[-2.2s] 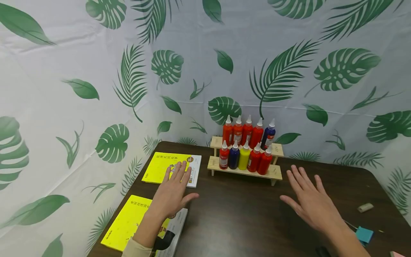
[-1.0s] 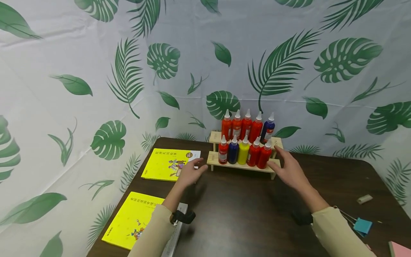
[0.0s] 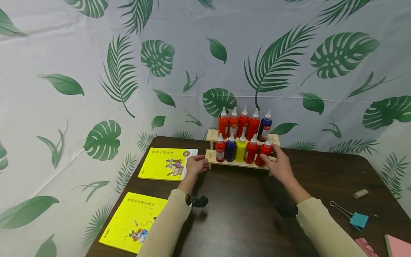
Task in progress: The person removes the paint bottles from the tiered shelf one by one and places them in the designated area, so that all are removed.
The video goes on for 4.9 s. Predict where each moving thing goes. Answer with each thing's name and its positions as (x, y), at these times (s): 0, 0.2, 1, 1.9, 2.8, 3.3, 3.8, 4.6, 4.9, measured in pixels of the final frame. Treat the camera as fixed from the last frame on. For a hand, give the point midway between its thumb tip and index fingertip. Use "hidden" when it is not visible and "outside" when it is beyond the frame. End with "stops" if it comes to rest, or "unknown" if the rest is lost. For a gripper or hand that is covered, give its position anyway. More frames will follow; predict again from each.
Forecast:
red paint bottle: (264, 153) (275, 152) (294, 168) stops
red paint bottle: (250, 151) (250, 151) (250, 151) (250, 151) (251, 150) (269, 162) (304, 181) stops
right hand: (267, 148) (279, 148) (297, 165) (269, 150) (254, 147) (273, 160) (307, 179) (309, 177) (320, 166)

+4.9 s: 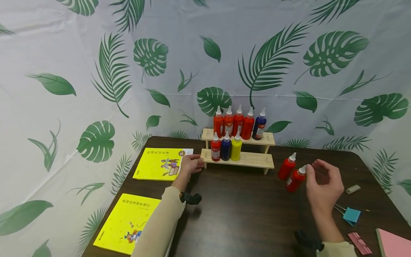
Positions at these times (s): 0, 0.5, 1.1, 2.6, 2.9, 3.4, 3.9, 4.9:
yellow paint bottle: (236, 148) (236, 148) (236, 148) (300, 192) stops
right hand: (313, 163) (250, 149) (239, 145) (306, 189) (309, 189) (311, 189) (304, 175) (228, 144)

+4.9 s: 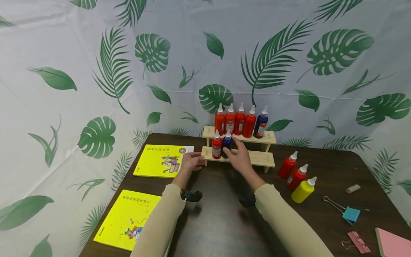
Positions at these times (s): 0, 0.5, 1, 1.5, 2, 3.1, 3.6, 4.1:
blue paint bottle: (227, 144) (231, 149) (260, 177) (305, 205) (310, 206) (307, 202) stops
right hand: (229, 142) (235, 147) (264, 175) (311, 204) (319, 203) (249, 163) (220, 144) (219, 145)

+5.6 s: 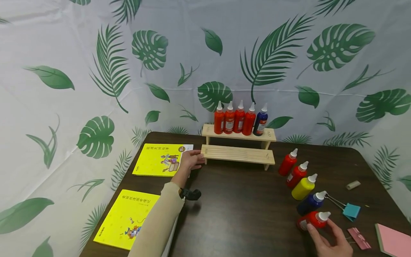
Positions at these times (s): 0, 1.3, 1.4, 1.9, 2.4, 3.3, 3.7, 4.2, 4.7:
blue paint bottle: (261, 121) (261, 121) (261, 121) (261, 121) (261, 120) (270, 154) (274, 164) stops
right hand: (319, 218) (298, 182) (283, 171) (266, 130) (266, 117) (273, 154) (277, 165) stops

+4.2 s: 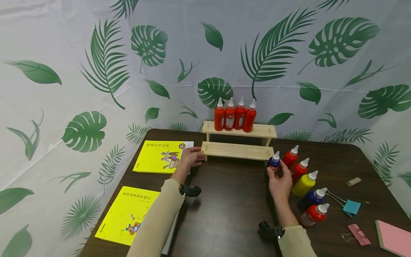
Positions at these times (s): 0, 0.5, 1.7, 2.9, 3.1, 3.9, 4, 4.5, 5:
red paint bottle: (249, 118) (249, 118) (250, 116) (269, 175) (277, 178) (280, 175) stops
right hand: (276, 163) (278, 161) (252, 114) (273, 172) (281, 176) (284, 173) (284, 173) (279, 155) (248, 119)

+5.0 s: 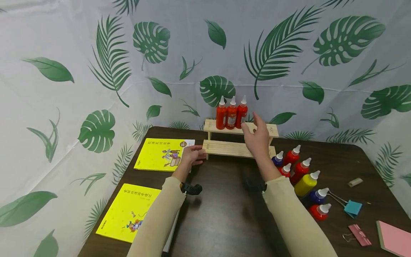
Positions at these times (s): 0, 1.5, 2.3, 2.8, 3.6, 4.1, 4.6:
red paint bottle: (241, 114) (253, 158) (284, 189) (285, 188) (289, 184) stops
right hand: (251, 118) (257, 156) (290, 188) (292, 185) (251, 138) (235, 114) (234, 116)

